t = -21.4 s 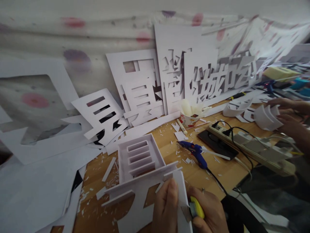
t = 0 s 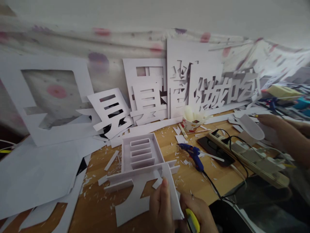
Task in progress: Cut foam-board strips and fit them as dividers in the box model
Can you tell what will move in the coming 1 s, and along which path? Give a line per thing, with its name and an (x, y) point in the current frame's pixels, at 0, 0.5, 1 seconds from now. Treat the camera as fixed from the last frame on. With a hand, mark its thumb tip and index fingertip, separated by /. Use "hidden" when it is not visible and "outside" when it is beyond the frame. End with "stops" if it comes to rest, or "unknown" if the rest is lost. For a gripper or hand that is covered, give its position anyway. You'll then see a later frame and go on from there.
left hand: (164, 181)/(168, 185) (162, 180)/(166, 184) (165, 181)/(168, 196)
right hand: (178, 216)/(178, 213) (175, 213)/(181, 219) (177, 209)/(178, 217)

